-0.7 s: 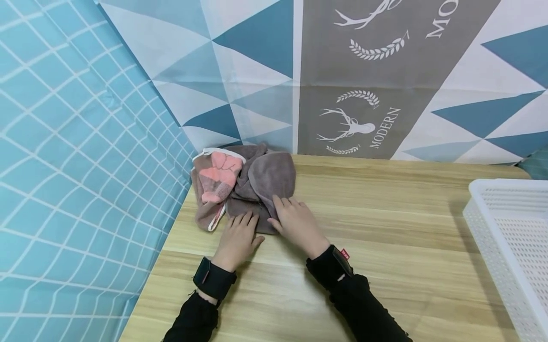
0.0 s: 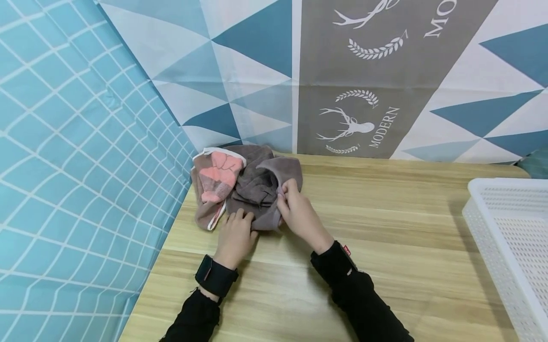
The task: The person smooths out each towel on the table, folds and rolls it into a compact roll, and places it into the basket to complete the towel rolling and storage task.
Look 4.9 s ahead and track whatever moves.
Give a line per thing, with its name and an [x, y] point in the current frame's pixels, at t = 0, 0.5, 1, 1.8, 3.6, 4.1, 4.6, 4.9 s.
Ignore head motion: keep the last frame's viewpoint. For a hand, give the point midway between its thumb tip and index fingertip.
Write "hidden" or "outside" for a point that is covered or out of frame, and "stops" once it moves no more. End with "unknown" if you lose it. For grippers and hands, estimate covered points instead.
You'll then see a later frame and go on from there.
gray-brown towel: [264, 186] [269, 183] [276, 186] [276, 185] [382, 199] [346, 232] [342, 267] [333, 253]
left hand: [250, 226] [257, 211] [245, 207] [261, 215] [194, 165] [127, 198] [171, 200] [199, 182]
right hand: [276, 196] [280, 196] [295, 192] [293, 202] unknown

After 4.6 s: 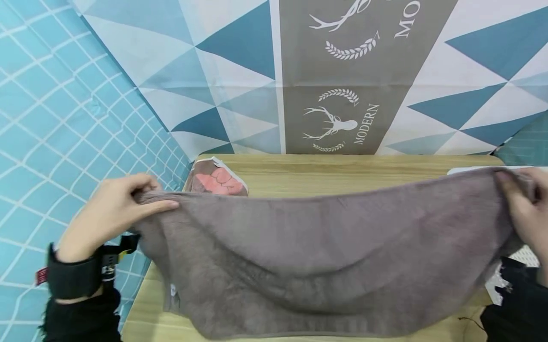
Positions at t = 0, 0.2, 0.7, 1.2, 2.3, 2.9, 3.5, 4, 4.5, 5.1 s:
gray-brown towel: [330, 258] [321, 246] [312, 241] [310, 241] [312, 241] [308, 239] [309, 229] [307, 217] [305, 203] [306, 203]
left hand: [159, 201] [187, 184] [213, 209] [206, 231] [177, 277] [172, 278] [163, 249] [157, 218] [165, 199] [176, 192]

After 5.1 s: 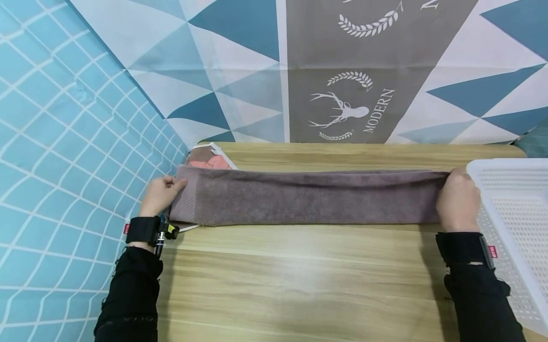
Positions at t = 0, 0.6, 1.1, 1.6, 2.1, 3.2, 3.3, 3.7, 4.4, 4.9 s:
gray-brown towel: [312, 198] [309, 196] [313, 197] [313, 195] [323, 195] [332, 198] [332, 198] [333, 198] stops
left hand: [173, 186] [174, 189] [164, 204] [172, 209] [208, 209] [224, 222] [216, 221] [214, 221] [239, 219] [238, 216]
right hand: [455, 181] [419, 198] [400, 202] [316, 200] [247, 186] [232, 195] [231, 196] [221, 188] [233, 191] [236, 197]

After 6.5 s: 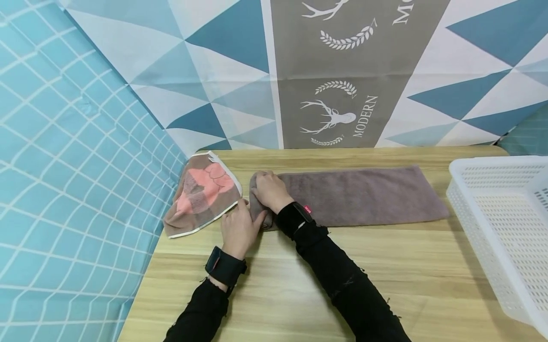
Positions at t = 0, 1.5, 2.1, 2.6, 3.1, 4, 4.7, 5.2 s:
gray-brown towel: [338, 199] [333, 203] [328, 205] [315, 210] [316, 210] [313, 209] [304, 211] [304, 209]
left hand: [251, 207] [257, 209] [258, 209] [255, 209] [269, 211] [257, 209] [266, 209] [270, 209]
right hand: [249, 182] [259, 182] [256, 178] [251, 176] [260, 175] [260, 179] [261, 177] [277, 177]

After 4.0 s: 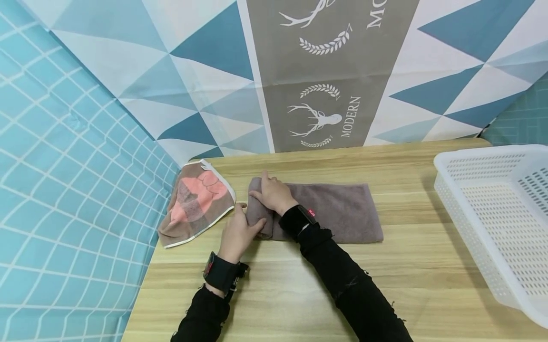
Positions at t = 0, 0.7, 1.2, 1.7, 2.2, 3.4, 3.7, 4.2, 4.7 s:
gray-brown towel: [304, 210] [296, 213] [295, 211] [296, 210] [284, 209] [291, 211] stops
left hand: [249, 213] [258, 213] [261, 212] [266, 212] [257, 209] [285, 213] [272, 209] [271, 212] [278, 214]
right hand: [251, 183] [253, 181] [268, 181] [271, 182] [263, 175] [283, 188] [287, 191] stops

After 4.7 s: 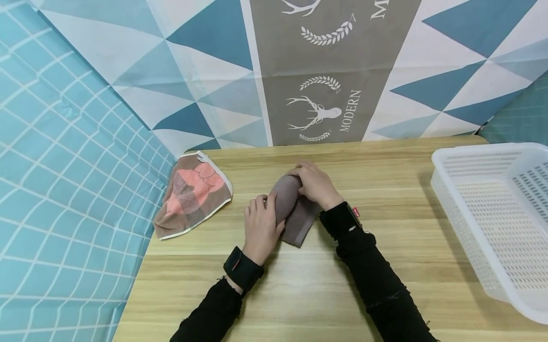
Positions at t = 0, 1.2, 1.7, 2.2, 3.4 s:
gray-brown towel: [289, 204] [296, 198] [295, 201] [289, 206] [314, 202]
left hand: [276, 208] [280, 209] [279, 209] [284, 211] [302, 208]
right hand: [288, 182] [304, 192] [297, 193] [294, 208] [312, 206]

